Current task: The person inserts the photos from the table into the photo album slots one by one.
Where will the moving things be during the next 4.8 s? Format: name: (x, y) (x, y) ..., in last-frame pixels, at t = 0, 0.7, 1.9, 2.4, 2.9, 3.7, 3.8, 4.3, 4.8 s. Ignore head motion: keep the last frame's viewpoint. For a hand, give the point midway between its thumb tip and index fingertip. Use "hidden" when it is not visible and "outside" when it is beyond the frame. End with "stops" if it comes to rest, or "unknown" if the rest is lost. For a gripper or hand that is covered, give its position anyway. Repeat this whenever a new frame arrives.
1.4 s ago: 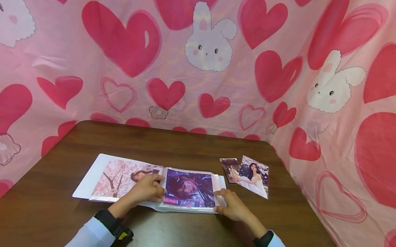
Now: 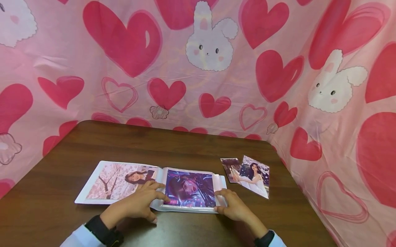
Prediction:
album sleeve page with purple portrait: (190, 189) (190, 189) (187, 192) (188, 187) (184, 176) (164, 165) (160, 165) (150, 164) (139, 170)
left hand: (161, 215) (164, 211) (162, 203) (161, 199) (162, 196) (153, 180) (148, 175) (131, 161) (116, 171)
right hand: (212, 205) (222, 197) (219, 206) stops

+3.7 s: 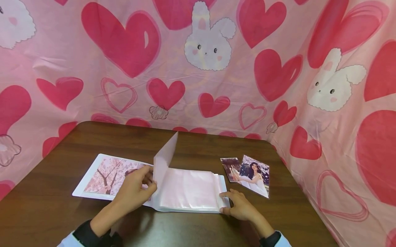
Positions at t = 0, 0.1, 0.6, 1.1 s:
album sleeve page with purple portrait: (163, 165) (159, 165) (149, 164) (138, 170)
left hand: (152, 180) (147, 176) (130, 162) (116, 172)

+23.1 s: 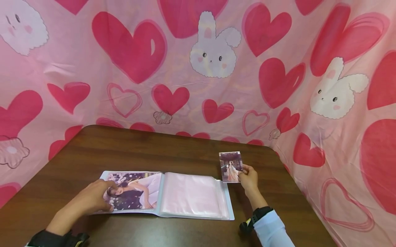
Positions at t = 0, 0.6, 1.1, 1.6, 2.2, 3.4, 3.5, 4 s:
photo of woman in peach gown: (231, 167) (205, 173) (187, 188) (174, 184) (164, 179) (149, 183) (149, 184) (154, 184)
right hand: (238, 171) (211, 174) (194, 186) (209, 188) (211, 200) stops

